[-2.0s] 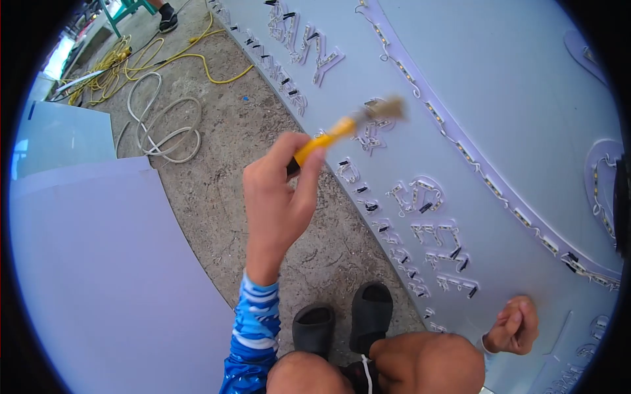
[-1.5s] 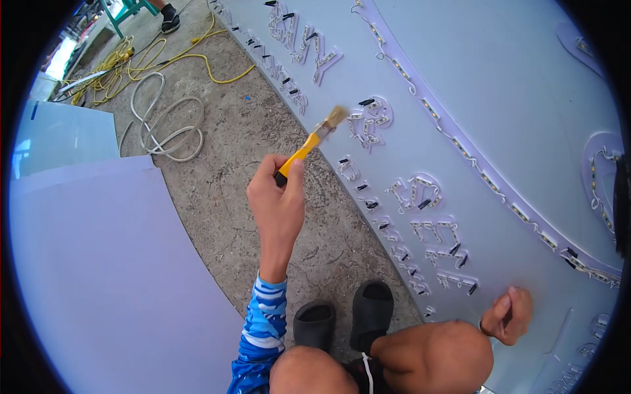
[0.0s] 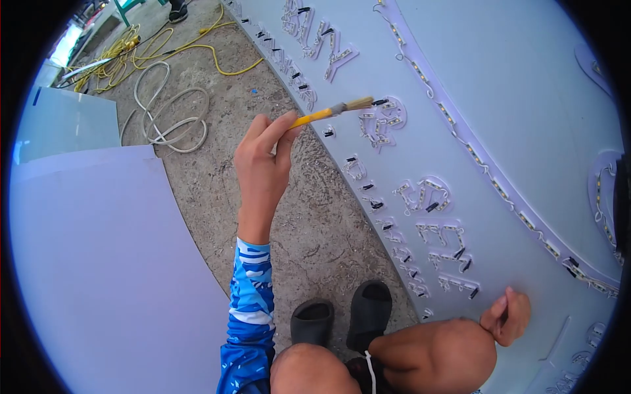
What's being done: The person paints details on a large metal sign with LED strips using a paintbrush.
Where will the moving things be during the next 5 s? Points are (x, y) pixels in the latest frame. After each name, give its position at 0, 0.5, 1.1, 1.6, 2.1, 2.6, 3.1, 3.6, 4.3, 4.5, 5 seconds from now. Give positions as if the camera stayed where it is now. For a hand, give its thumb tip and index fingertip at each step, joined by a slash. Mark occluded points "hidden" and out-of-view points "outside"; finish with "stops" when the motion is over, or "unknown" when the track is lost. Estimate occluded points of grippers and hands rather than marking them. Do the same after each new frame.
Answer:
yellow-handled paintbrush: (323, 114) (462, 294) (341, 199) (341, 199) (341, 199) (341, 199) (341, 199) (341, 199) (292, 187) (268, 44) (274, 131)
left hand: (295, 129)/(292, 115) (417, 291)/(416, 271) (350, 80)/(346, 88) (381, 97)/(376, 92) (374, 94)/(371, 91) (379, 95)/(381, 91) (382, 96)/(379, 92) (323, 170)/(329, 157) (280, 181)/(283, 172) (251, 54)/(253, 42) (264, 137)/(267, 129)
right hand: (507, 296)/(514, 288) (481, 321)/(530, 285) (511, 318)/(503, 311) (511, 320)/(503, 310) (509, 319)/(504, 303) (507, 317)/(502, 300) (505, 317)/(501, 300) (505, 316)/(500, 300) (531, 373)/(511, 364) outside outside/(451, 376)

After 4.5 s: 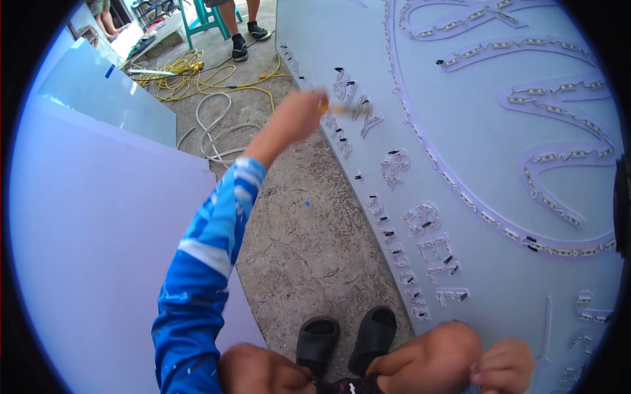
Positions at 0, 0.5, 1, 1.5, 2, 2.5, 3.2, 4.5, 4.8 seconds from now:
yellow-handled paintbrush: (332, 107) (321, 167) (336, 110) (349, 140) (395, 186) (395, 185) (397, 180) (404, 179) (404, 180)
left hand: (319, 111)/(321, 103) (311, 171)/(314, 166) (328, 117)/(323, 112) (339, 135)/(331, 135) (396, 151)/(390, 152) (392, 152)/(390, 151) stops
right hand: (482, 388)/(481, 375) (443, 358)/(441, 337) (446, 348)/(442, 330) (446, 347)/(441, 331) (439, 332)/(441, 318) (446, 291)/(451, 280) (448, 274)/(451, 256) (448, 280)/(436, 280) (452, 259)/(448, 260)

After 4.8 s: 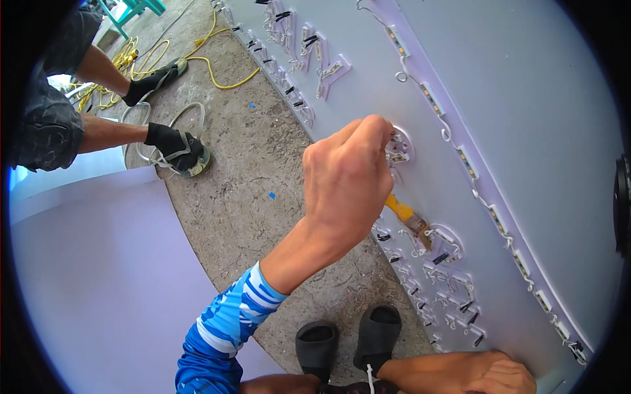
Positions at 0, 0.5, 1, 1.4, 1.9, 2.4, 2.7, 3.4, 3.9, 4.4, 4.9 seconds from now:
yellow-handled paintbrush: (403, 212) (395, 224) (396, 221) (402, 221) (404, 223) (404, 232) (403, 229) (342, 244) (341, 207) (352, 249) (337, 280)
left hand: (375, 146)/(380, 141) (377, 144)/(373, 132) (381, 138)/(377, 136) (382, 142)/(378, 136) (385, 134)/(385, 131) (377, 139)/(375, 141) (378, 138)/(373, 133) (332, 246)/(316, 272) (335, 220)/(334, 233) (338, 260)/(336, 249) (321, 287)/(322, 273)
right hand: (462, 392)/(458, 383) (477, 386)/(473, 384) (475, 384)/(479, 375) (482, 378)/(479, 366) (477, 383)/(465, 375) outside/(467, 382) (465, 392)/(465, 379) outside outside outside outside

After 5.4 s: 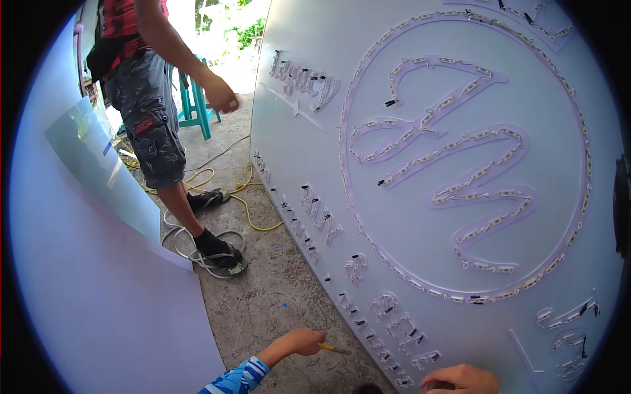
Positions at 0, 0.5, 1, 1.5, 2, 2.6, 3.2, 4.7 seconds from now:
yellow-handled paintbrush: (327, 347) (325, 342) (324, 331) (318, 315) (315, 276) (320, 309) (314, 310) (307, 318)
left hand: (315, 347)/(320, 342) (314, 344)/(316, 336) (314, 334)/(314, 330) (312, 314)/(308, 314) (307, 282)/(312, 286) (310, 302)/(311, 307) (306, 307)/(305, 310) (311, 323)/(306, 325)
right hand: outside/(425, 385) outside/(425, 386) outside/(428, 386) (446, 393)/(446, 382) (451, 384)/(449, 377) (455, 375)/(450, 372) (459, 374)/(458, 372) outside

